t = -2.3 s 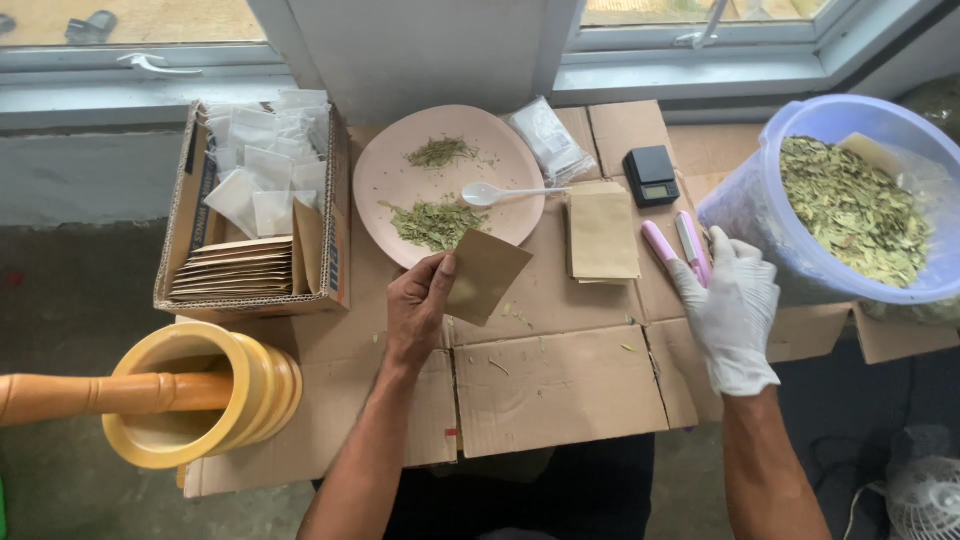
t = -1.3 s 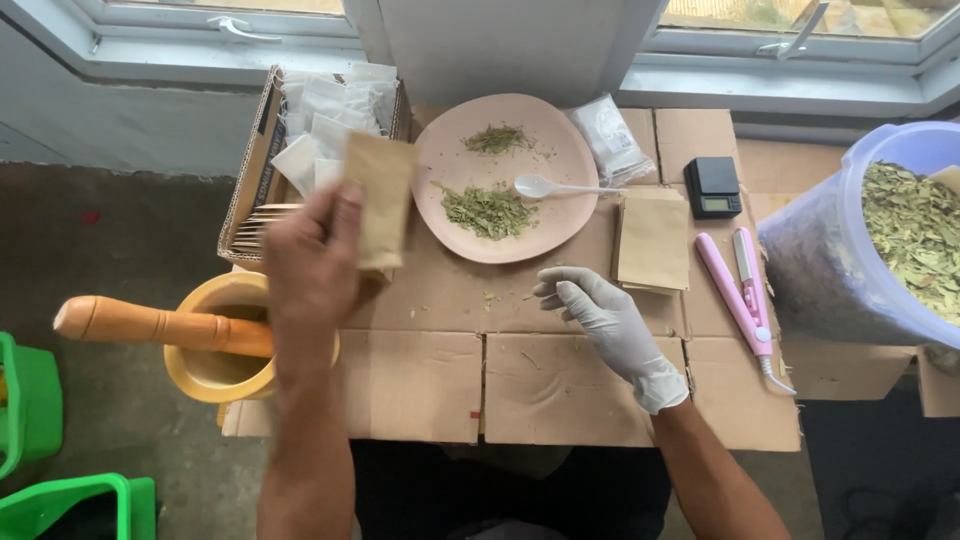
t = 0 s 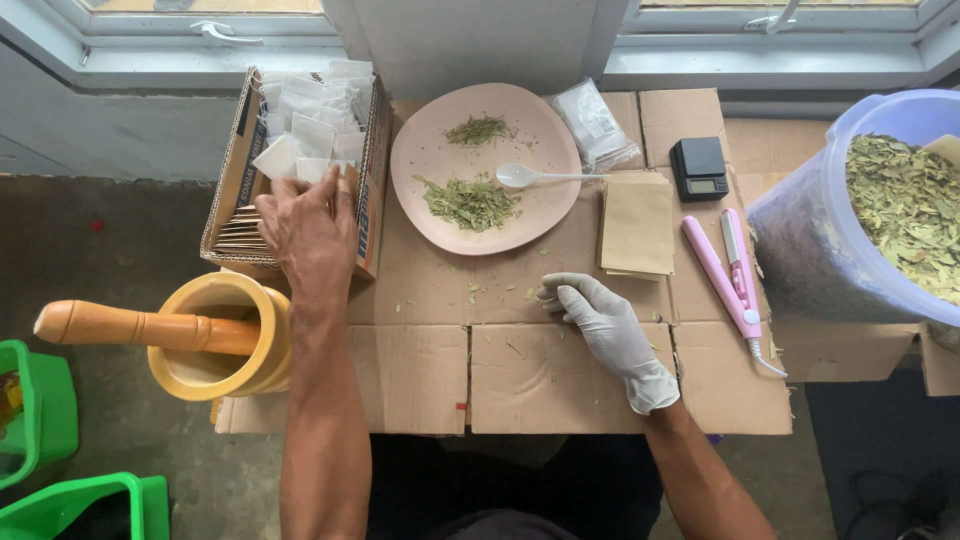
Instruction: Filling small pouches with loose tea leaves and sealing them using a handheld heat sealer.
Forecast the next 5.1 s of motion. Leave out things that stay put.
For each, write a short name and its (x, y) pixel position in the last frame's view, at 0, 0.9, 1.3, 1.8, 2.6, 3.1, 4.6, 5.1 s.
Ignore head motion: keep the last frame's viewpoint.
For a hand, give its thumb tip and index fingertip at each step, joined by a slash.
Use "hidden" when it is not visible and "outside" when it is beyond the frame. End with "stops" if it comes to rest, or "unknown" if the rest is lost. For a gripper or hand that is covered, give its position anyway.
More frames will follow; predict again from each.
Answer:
white filled tea bag: hidden hidden hidden hidden hidden hidden (365, 130) (536, 262)
left hand: (338, 187)/(337, 172) (520, 267)/(524, 263) (504, 256)/(508, 268) (476, 219)/(479, 236) (470, 190)/(471, 209) (283, 58)/(303, 69) (330, 105)/(362, 98) (525, 234)/(542, 235)
right hand: (556, 290)/(541, 281) (546, 287)/(542, 279) (536, 257)/(534, 249) (539, 252)/(533, 244) (540, 252)/(534, 247) (543, 253)/(539, 245) (546, 249)/(540, 235) (519, 279)/(556, 247)

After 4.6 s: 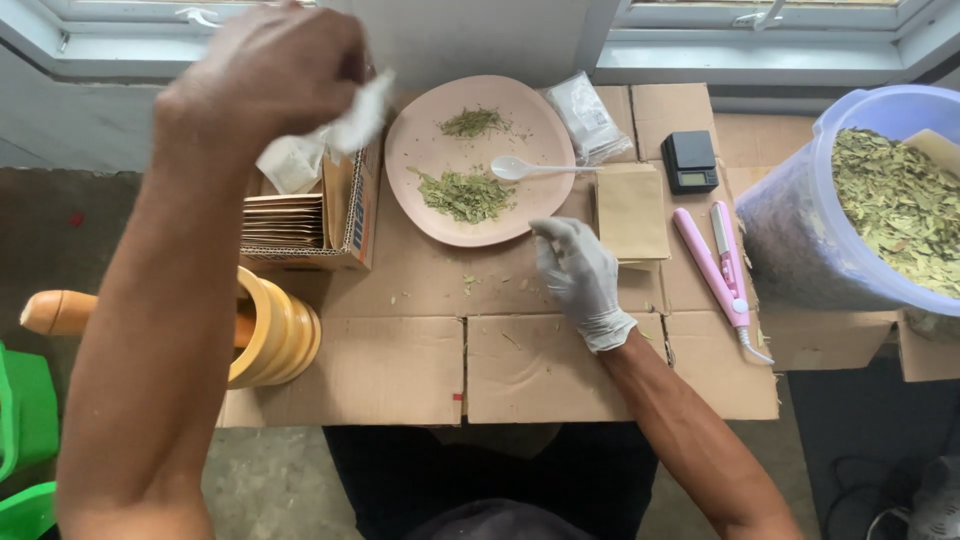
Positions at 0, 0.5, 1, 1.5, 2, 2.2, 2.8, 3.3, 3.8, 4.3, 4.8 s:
pink handheld heat sealer: (718, 266) (718, 266) (718, 266) (718, 266) (718, 266) (718, 266) (718, 266) (711, 252) (734, 240) (563, 242) (550, 243)
white filled tea bag: (360, 116) (531, 249) (546, 248) (550, 252) (538, 254) (533, 255) (529, 252) (505, 232) (512, 230) (506, 241) (515, 256)
left hand: (325, 89)/(357, 84) (521, 221)/(538, 223) (475, 177)/(494, 146) (516, 232)/(510, 235) (543, 287)/(520, 218) (533, 276)/(517, 212) (520, 258)/(484, 192) (487, 238)/(466, 172) (495, 236)/(482, 171) (496, 245)/(483, 179) (504, 253)/(498, 192)
right hand: (540, 238)/(535, 223) (515, 266)/(552, 233) (551, 229)/(556, 221) (552, 228)/(554, 223) (534, 227)/(539, 219) (535, 231)/(541, 220) (542, 236)/(548, 221) (683, 278)/(751, 242) (717, 259)/(755, 227) (555, 268)/(568, 222) (546, 263)/(553, 229)

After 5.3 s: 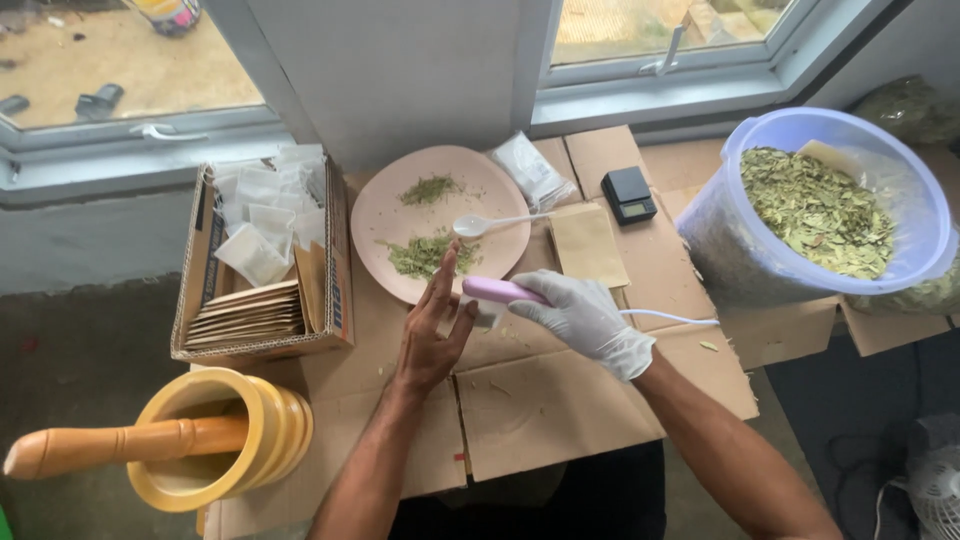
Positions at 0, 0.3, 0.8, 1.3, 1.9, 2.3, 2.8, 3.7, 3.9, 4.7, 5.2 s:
left hand: (473, 300)/(452, 250) (471, 305)/(454, 255) (470, 309)/(456, 256) (475, 312)/(463, 256) (477, 315)/(459, 256) stops

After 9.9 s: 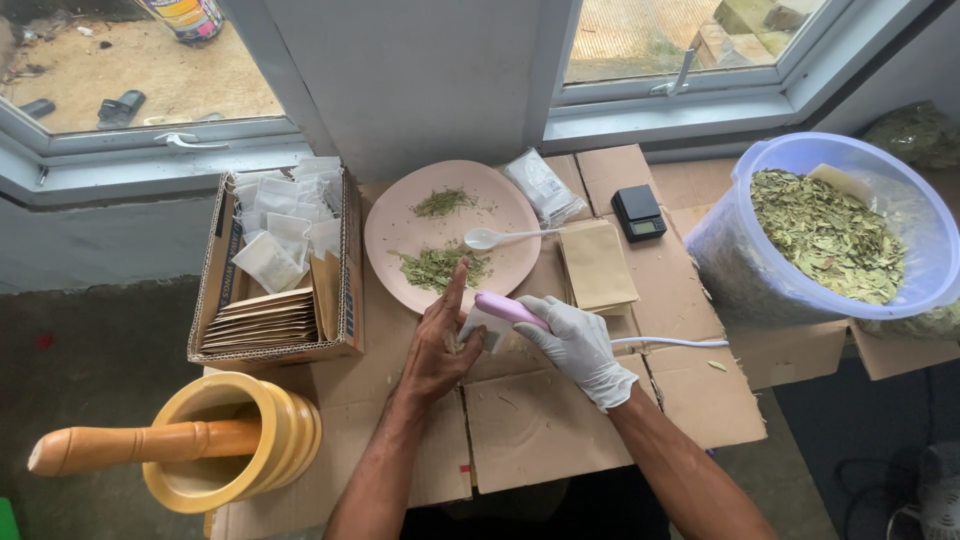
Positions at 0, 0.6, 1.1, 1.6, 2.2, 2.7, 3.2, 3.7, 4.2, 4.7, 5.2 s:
pink handheld heat sealer: (516, 312) (518, 315) (542, 310) (681, 265) (679, 282) (677, 284) (687, 305) stops
white filled tea bag: (482, 330) (486, 331) (489, 322) (486, 321) (484, 319) (481, 318) (474, 315) (475, 314) (511, 313) (530, 316) (521, 322)
brown paper pouch: (598, 266) (598, 266) (598, 266) (598, 266) (598, 266) (598, 266) (598, 266) (597, 260) (578, 251) (502, 357) (506, 363)
left hand: (481, 330)/(463, 268) (482, 333)/(465, 269) (482, 329)/(464, 264) (479, 328)/(459, 264) (476, 325)/(453, 261) (472, 323)/(447, 262) (466, 318)/(438, 260) (467, 318)/(439, 259) (493, 319)/(465, 247) (519, 321)/(518, 244) (521, 330)/(531, 254)
right hand: (517, 327)/(519, 301) (514, 328)/(517, 299) (534, 329)/(536, 287) (657, 286)/(694, 252) (654, 300)/(696, 266) (656, 298)/(699, 269) (619, 313)/(613, 280) (637, 290)/(624, 280) (633, 244)/(622, 230) (536, 309)/(526, 299) (522, 318)/(526, 298)

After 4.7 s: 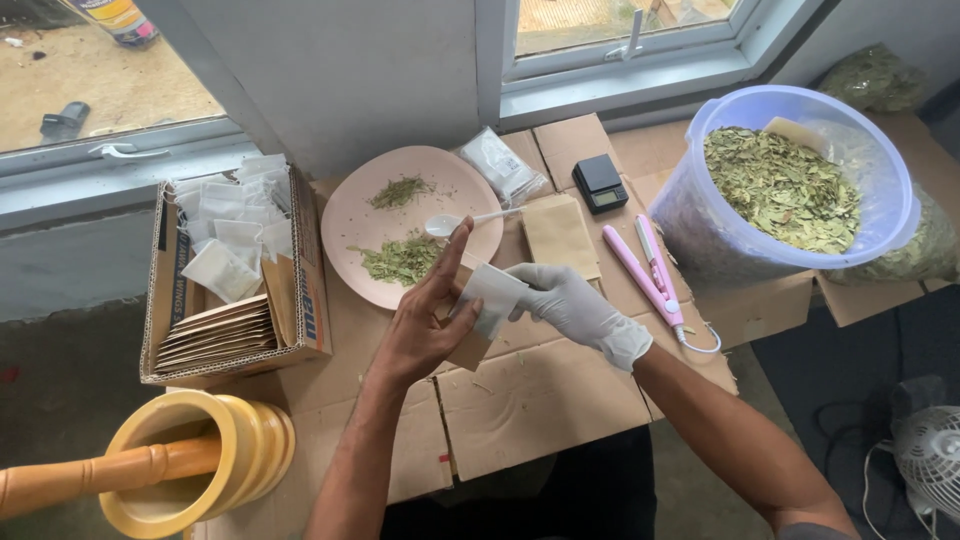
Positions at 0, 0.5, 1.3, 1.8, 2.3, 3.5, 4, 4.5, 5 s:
white filled tea bag: (489, 300) (483, 307) (507, 306) hidden hidden hidden hidden hidden (525, 268)
brown paper pouch: (470, 343) (472, 349) (469, 322) (467, 293) (450, 308) (488, 325) (488, 314) (492, 317) (476, 307)
left hand: (479, 306)/(468, 227) (483, 315)/(484, 237) (461, 294)/(416, 209) (476, 298)/(463, 215) (481, 328)/(476, 278) (484, 356)/(498, 249) (486, 343)/(490, 242) (494, 349)/(497, 243) (498, 331)/(462, 278)
right hand: (499, 292)/(490, 283) (485, 302)/(489, 282) (502, 302)/(488, 291) (487, 298)/(486, 294) (457, 300)/(468, 304) (478, 331)/(484, 316) (509, 313)/(489, 291) (522, 314)/(495, 294) (523, 284)/(532, 257)

